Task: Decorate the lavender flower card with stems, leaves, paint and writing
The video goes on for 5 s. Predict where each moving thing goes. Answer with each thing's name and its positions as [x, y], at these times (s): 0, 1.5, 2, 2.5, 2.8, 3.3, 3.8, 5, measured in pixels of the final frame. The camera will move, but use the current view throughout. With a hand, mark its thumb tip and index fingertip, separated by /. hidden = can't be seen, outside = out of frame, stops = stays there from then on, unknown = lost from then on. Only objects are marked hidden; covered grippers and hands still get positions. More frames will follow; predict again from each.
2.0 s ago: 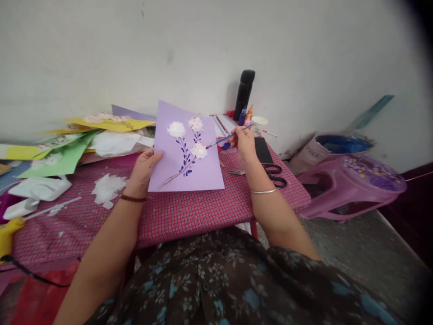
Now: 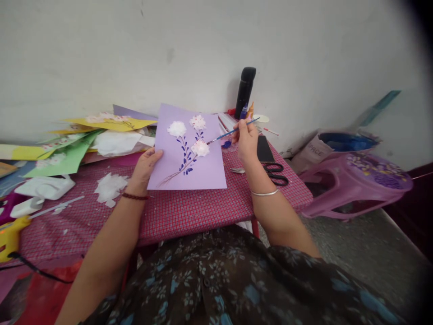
lavender flower card: [189, 150] [215, 178] [171, 137] [175, 141] [174, 142] [172, 140] [171, 139] [165, 138]
blue paintbrush: [232, 132] hidden [230, 134] [206, 147] [202, 154] [202, 154] [203, 150] [198, 155]
left hand: [166, 151]/[162, 151] [192, 175]/[196, 175] [163, 150]/[164, 148] [164, 152]/[164, 149] [163, 152]/[162, 148] [162, 151]/[160, 148] [161, 151]/[159, 148] [156, 150]/[153, 145]

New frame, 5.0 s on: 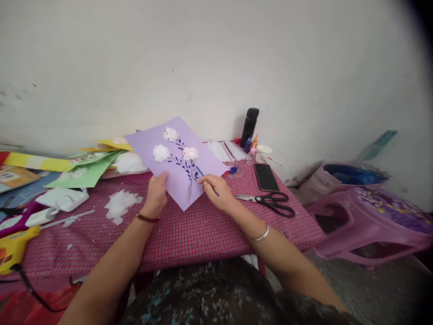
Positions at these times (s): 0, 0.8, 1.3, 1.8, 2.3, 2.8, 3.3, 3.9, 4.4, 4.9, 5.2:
lavender flower card: [178, 161] [179, 161] [181, 163] [182, 163] [183, 163] [184, 165] [185, 166] [188, 169] [188, 171] stops
blue paintbrush: [206, 179] [213, 174] [215, 171] [215, 172] [214, 172] [213, 172] [211, 174] [210, 175] stops
left hand: [168, 171]/[167, 167] [169, 171]/[168, 167] [170, 172]/[170, 168] [172, 172]/[170, 168] [173, 172]/[171, 168] [174, 172]/[172, 169] [175, 173]/[173, 169] [179, 174]/[177, 170] [181, 175]/[179, 171] stops
right hand: [205, 182]/[199, 185] [211, 177]/[204, 180] [213, 176]/[206, 178] [212, 175]/[206, 178] [212, 176]/[206, 178] [211, 177]/[204, 179] [209, 178]/[203, 181] [208, 179]/[202, 182] [207, 181]/[201, 184] stops

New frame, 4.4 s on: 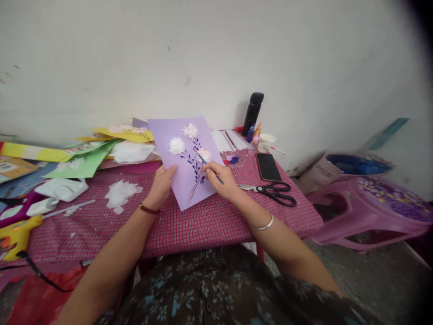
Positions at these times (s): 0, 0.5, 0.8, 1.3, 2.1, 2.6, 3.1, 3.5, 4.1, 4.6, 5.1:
blue paintbrush: [210, 167] [210, 168] [209, 168] [206, 171] [205, 173] [204, 175] [203, 175] [218, 159] [239, 145] [251, 146] [245, 150]
left hand: [180, 165]/[178, 161] [182, 166]/[180, 161] [181, 165]/[180, 161] [183, 166]/[182, 162] [186, 167]/[185, 165] [187, 168]/[185, 166] [186, 168]/[186, 166] [181, 165]/[180, 161] [180, 164]/[180, 161] [177, 164]/[177, 160] [177, 165]/[175, 160]
right hand: [207, 171]/[201, 174] [206, 171]/[200, 174] [206, 171]/[200, 175] [203, 174]/[198, 178] [202, 176]/[197, 180] [201, 177]/[196, 182] [200, 178]/[196, 183] [219, 157]/[215, 158] [258, 136]/[242, 144] [256, 135]/[251, 145] [243, 147]/[241, 152]

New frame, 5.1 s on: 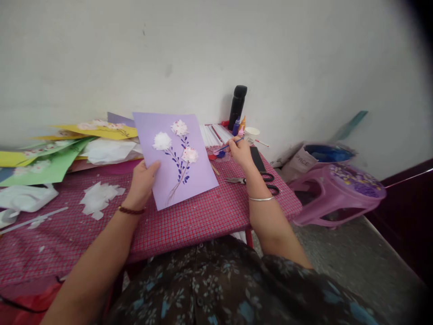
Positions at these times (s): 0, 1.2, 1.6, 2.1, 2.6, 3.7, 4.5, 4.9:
lavender flower card: [176, 157] [178, 162] [178, 162] [178, 163] [179, 163] [179, 163] [179, 168] [179, 168]
blue paintbrush: [231, 144] [222, 143] [222, 144] [221, 145] [222, 145] [221, 144] [216, 149] [210, 152]
right hand: [229, 141]/[227, 147] [230, 130]/[223, 141] [224, 133]/[220, 143] [226, 131]/[221, 142] [223, 133]/[219, 144] [225, 131]/[220, 144] [217, 135]/[214, 148] [209, 140]/[208, 152]

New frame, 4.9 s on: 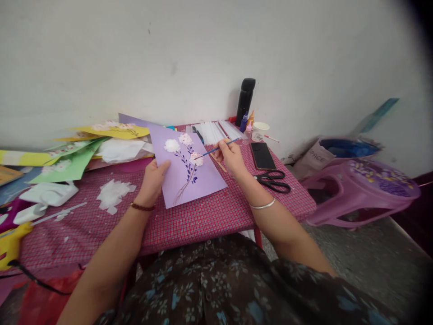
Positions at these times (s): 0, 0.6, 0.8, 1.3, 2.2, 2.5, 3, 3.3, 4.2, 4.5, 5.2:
lavender flower card: [186, 165] [186, 166] [186, 165] [189, 166] [194, 167] stops
blue paintbrush: [216, 149] [214, 151] [219, 146] [220, 145] [205, 149] [204, 150] [217, 143] [214, 146] [212, 146] [213, 148] [209, 149]
left hand: [172, 161]/[170, 157] [173, 161]/[171, 157] [173, 161]/[171, 157] [175, 163]/[173, 158] [180, 166]/[178, 163] [180, 166]/[178, 164] [180, 166]/[178, 163] [180, 167]/[178, 163] [181, 167]/[179, 166] stops
right hand: [216, 136]/[214, 149] [213, 137]/[213, 150] [219, 134]/[217, 147] [221, 133]/[216, 145] [213, 143]/[206, 148] [210, 145]/[204, 149] [220, 137]/[218, 141] [217, 139]/[215, 144] [216, 139]/[213, 144] [215, 139]/[212, 146] [212, 141]/[209, 149]

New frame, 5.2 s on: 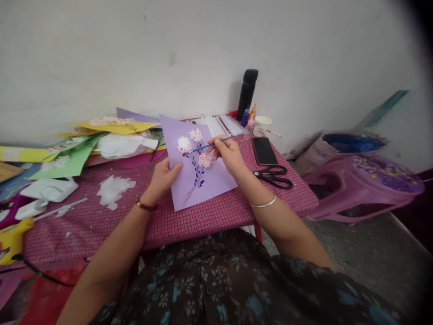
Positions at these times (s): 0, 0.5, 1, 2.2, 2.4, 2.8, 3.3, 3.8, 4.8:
blue paintbrush: [210, 144] [211, 144] [210, 144] [212, 147] [211, 150] [208, 158] [218, 149] [228, 140] [223, 138]
left hand: [183, 164]/[181, 163] [183, 164]/[181, 162] [183, 165]/[181, 164] [184, 167]/[183, 165] [185, 167]/[184, 166] [186, 167]/[184, 167] [187, 168]/[185, 168] [186, 165]/[185, 163] [188, 168]/[189, 167]
right hand: [212, 135]/[209, 144] [212, 135]/[210, 144] [215, 135]/[209, 143] [205, 141]/[203, 150] [202, 146]/[200, 153] [196, 157]/[194, 162] [208, 140]/[202, 151] [223, 127]/[217, 137] [228, 125]/[222, 137]

